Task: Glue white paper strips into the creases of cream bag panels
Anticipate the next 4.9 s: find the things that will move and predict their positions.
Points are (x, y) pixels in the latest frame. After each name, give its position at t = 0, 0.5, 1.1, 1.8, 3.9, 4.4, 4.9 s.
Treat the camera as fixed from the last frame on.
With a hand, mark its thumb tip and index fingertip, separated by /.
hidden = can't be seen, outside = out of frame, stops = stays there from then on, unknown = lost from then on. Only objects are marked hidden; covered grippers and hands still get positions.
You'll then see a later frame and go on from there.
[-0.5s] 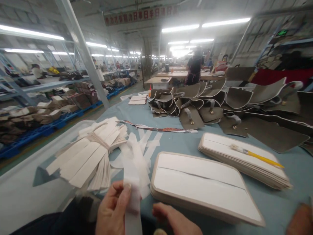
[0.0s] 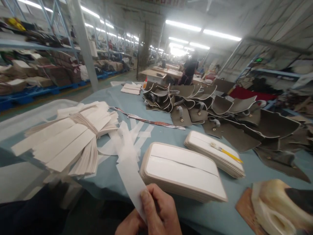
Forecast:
white paper strip: (138, 196) (174, 168) (175, 162) (175, 163) (182, 162) (182, 163) (187, 164)
right hand: (145, 190)/(142, 207) (173, 161)/(180, 174) (170, 155)/(176, 164) (171, 156)/(176, 165) (211, 166)/(214, 170) (214, 165)/(217, 171) (220, 162)/(223, 170)

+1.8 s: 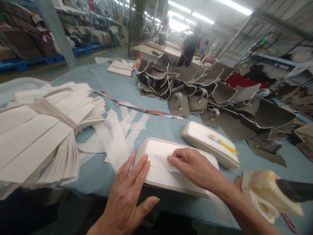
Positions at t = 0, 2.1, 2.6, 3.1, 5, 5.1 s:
white paper strip: (175, 166) (178, 161) (179, 162) (185, 164) (183, 163) (182, 166)
right hand: (170, 157)/(175, 168) (212, 164)/(215, 169) (216, 164)/(219, 170) (226, 163)/(228, 171) (215, 190)/(219, 165) (201, 194)/(211, 167)

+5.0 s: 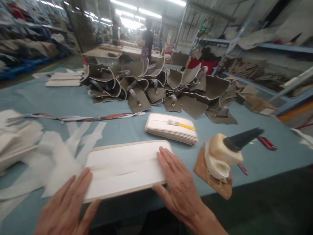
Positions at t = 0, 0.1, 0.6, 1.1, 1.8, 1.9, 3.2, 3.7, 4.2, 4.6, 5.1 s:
left hand: (93, 203)/(91, 177) (95, 204)/(89, 177) (132, 209)/(122, 176) (153, 211)/(141, 172) (86, 219)/(91, 171) (84, 218)/(87, 170) (94, 206)/(91, 175) unknown
right hand: (154, 181)/(158, 153) (146, 191)/(153, 159) (151, 186)/(154, 160) (153, 185)/(156, 161) (150, 185)/(152, 161) (150, 185)/(152, 161) (157, 183)/(162, 160) (160, 188)/(171, 156) (192, 127)/(191, 123) (185, 126)/(183, 123) (187, 125)/(186, 125)

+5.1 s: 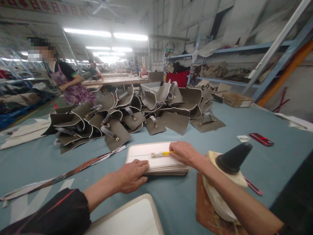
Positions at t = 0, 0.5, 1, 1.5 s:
yellow-handled glue brush: (164, 154) (159, 147) (143, 150) (156, 149)
left hand: (145, 180)/(150, 168) (144, 183)/(150, 171) (143, 185)/(152, 170) (142, 187)/(150, 170)
right hand: (172, 153)/(171, 153) (157, 142)/(161, 147) (140, 145)/(142, 151) (155, 145)/(156, 150)

